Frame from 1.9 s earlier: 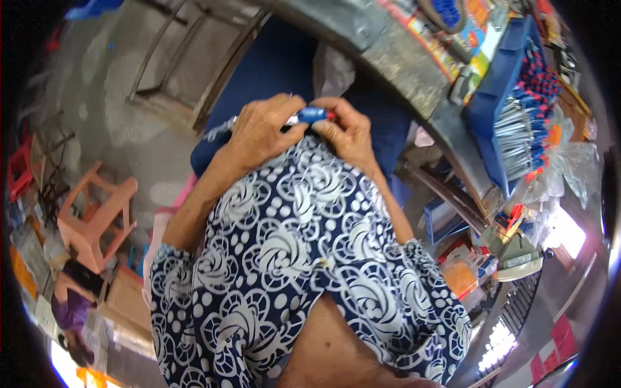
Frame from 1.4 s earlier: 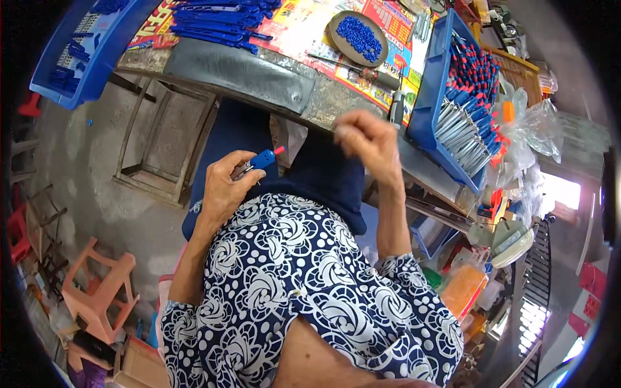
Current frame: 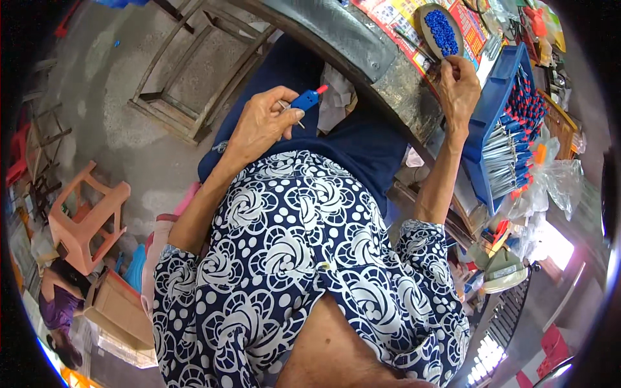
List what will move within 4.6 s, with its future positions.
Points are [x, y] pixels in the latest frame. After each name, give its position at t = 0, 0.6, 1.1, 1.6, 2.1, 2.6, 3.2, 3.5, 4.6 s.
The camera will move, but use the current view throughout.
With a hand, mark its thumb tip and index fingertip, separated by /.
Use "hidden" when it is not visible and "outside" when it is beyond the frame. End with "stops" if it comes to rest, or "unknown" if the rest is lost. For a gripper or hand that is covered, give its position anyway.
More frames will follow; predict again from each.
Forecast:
right hand: [447, 63]/[448, 62] [419, 51]/[421, 49] [397, 39]/[400, 39] [403, 39]/[402, 38] [317, 101]/[317, 101] [317, 104]/[319, 105] [326, 113]/[330, 121] [410, 53]/[411, 51] [347, 97]/[346, 96]

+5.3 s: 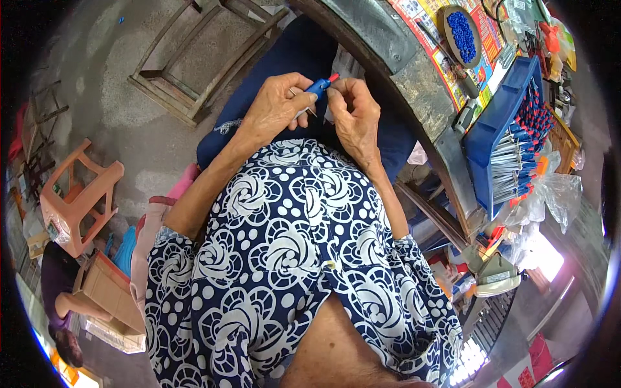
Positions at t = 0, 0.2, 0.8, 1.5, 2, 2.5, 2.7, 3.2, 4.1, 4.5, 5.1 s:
blue drawing compass with red tip: [316, 89] [316, 90] [316, 95] [320, 103] [320, 106] [319, 106] [322, 106] [332, 102] [334, 79] [337, 73] [302, 59]
black and gray screwdriver: [467, 113] [467, 113] [467, 113] [467, 113] [467, 113] [467, 113] [467, 113] [467, 113] [473, 106] [465, 126] [357, 121]
right hand: [331, 92]/[333, 91] [330, 93]/[334, 91] [327, 100]/[333, 92] [341, 97]/[330, 90] [334, 97]/[325, 96] [336, 94]/[328, 96] [336, 95]/[328, 95] [353, 104]/[346, 99] [470, 115]/[484, 102] [473, 129]/[480, 113] [350, 133]/[354, 102]

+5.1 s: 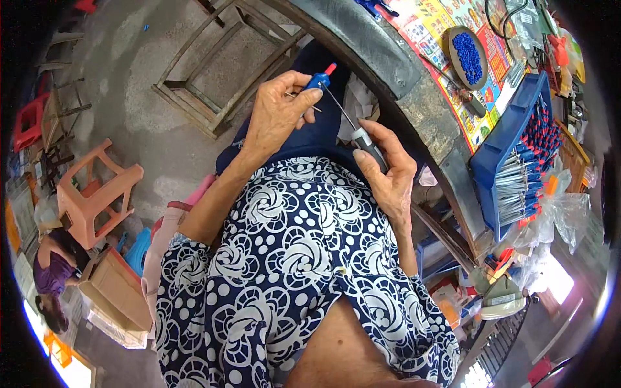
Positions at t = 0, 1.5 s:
black and gray screwdriver: [365, 144] [349, 130]

